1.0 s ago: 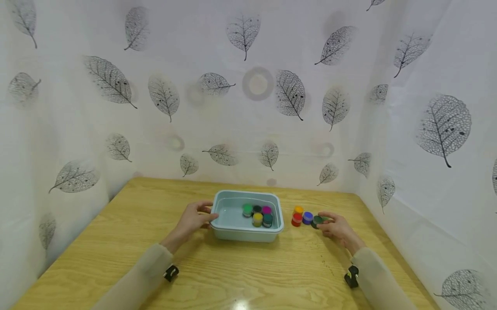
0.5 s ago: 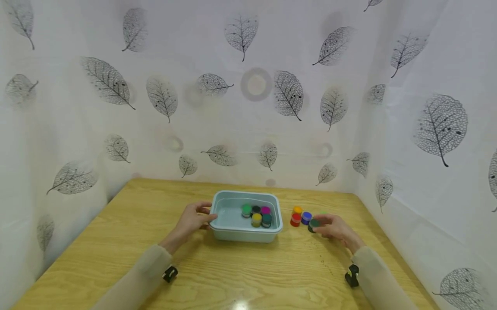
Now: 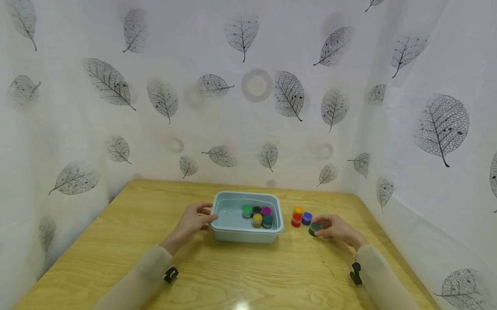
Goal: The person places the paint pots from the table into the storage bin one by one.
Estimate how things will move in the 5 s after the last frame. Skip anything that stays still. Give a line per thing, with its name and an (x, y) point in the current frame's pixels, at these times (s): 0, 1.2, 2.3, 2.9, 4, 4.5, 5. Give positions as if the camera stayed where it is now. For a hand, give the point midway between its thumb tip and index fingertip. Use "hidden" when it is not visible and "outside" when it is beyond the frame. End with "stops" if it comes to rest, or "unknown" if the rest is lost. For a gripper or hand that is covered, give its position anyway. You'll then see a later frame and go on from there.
dark green paint pot: (315, 229) (297, 226) (274, 212) (263, 209) (246, 215) (247, 217) (248, 220)
right hand: (313, 228) (295, 225) (272, 211) (261, 209) (244, 214) (245, 217) (246, 218)

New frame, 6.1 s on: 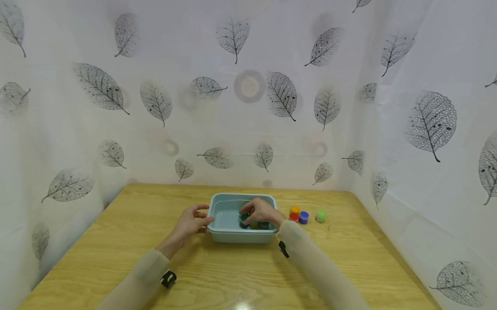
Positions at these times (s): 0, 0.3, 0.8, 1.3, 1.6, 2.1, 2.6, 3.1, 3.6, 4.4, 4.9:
lime green paint pot: (321, 216) (321, 216) (321, 216) (321, 216) (321, 216) (321, 216) (321, 216) (321, 216) (320, 216) (315, 213) (308, 204)
right hand: (241, 218) (242, 213) (250, 205) (267, 203) (275, 203) (290, 205) (306, 205) (315, 210) (318, 214) (313, 211) (306, 202)

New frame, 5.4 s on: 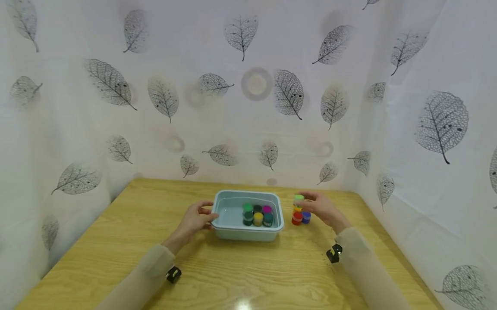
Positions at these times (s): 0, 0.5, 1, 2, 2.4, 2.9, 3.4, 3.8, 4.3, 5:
lime green paint pot: (298, 201) (280, 199) (265, 200) (245, 207) (240, 209) stops
right hand: (296, 199) (276, 198) (262, 199) (241, 206) (238, 209) (236, 210) (236, 210) (237, 210) (237, 209) (240, 207)

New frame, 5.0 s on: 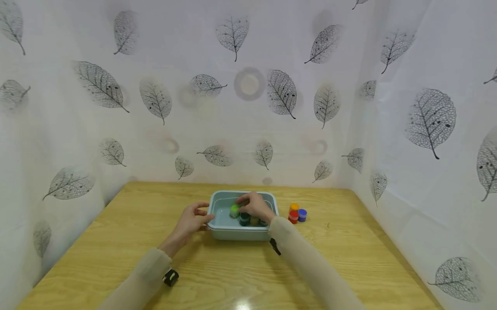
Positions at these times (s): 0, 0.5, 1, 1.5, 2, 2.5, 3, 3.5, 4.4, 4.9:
right hand: (236, 207) (239, 208) (251, 201) (267, 198) (280, 200) (289, 200) (297, 207) (300, 214) (301, 215) (301, 208)

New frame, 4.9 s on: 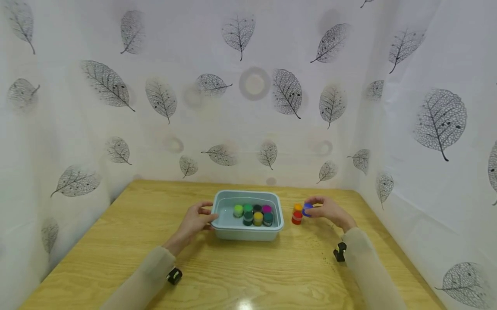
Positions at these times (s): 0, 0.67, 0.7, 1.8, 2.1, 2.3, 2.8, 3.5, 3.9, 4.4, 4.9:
blue paint pot: (308, 209) (296, 207) (295, 207) (276, 204) (270, 205) (266, 207) (255, 208) (242, 211) (237, 215) stops
right hand: (306, 208) (293, 206) (292, 206) (272, 204) (266, 206) (262, 206) (251, 209) (238, 211) (234, 214) (235, 217) (235, 218)

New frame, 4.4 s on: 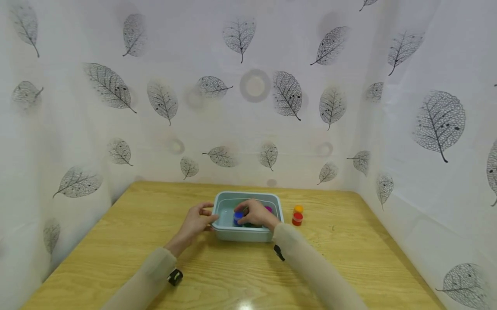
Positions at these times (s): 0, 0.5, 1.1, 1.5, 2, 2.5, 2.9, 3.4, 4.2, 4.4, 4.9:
right hand: (235, 218) (236, 219) (235, 219) (238, 217) (243, 212) (252, 203) (267, 200) (282, 203) (296, 212) (297, 215) (297, 217)

